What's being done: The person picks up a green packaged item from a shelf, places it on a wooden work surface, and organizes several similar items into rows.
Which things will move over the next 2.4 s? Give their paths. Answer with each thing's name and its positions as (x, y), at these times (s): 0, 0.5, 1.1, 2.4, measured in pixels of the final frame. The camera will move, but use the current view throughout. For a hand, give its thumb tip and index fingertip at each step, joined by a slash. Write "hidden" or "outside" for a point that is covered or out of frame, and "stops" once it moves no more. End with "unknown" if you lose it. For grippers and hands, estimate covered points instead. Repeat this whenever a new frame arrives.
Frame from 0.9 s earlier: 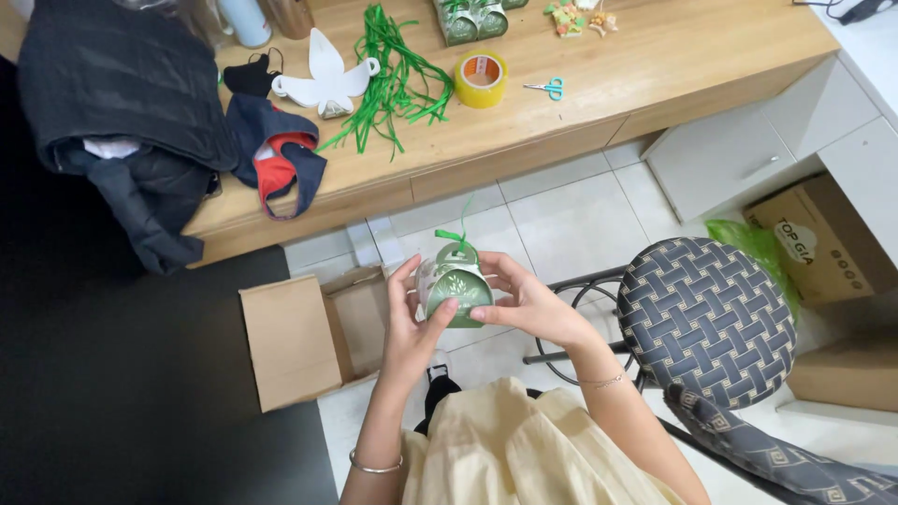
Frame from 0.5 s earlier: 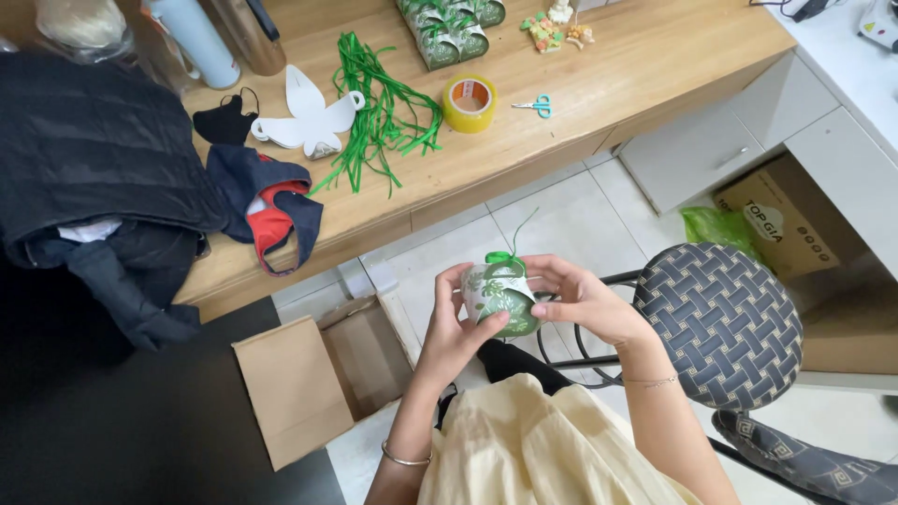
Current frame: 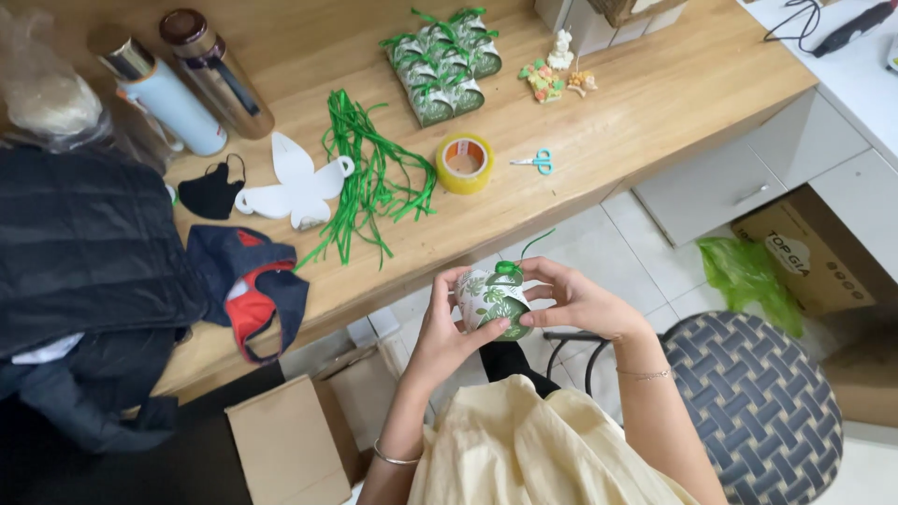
green and white gift box with ribbon: (494, 302) (552, 93) (502, 85) (502, 51)
left hand: (506, 324)/(470, 272) (525, 159)/(493, 132) (493, 143)/(481, 136) (475, 149)/(459, 141)
right hand: (525, 324)/(506, 271) (565, 131)/(557, 96) (509, 102)/(503, 79) (492, 148)/(486, 133)

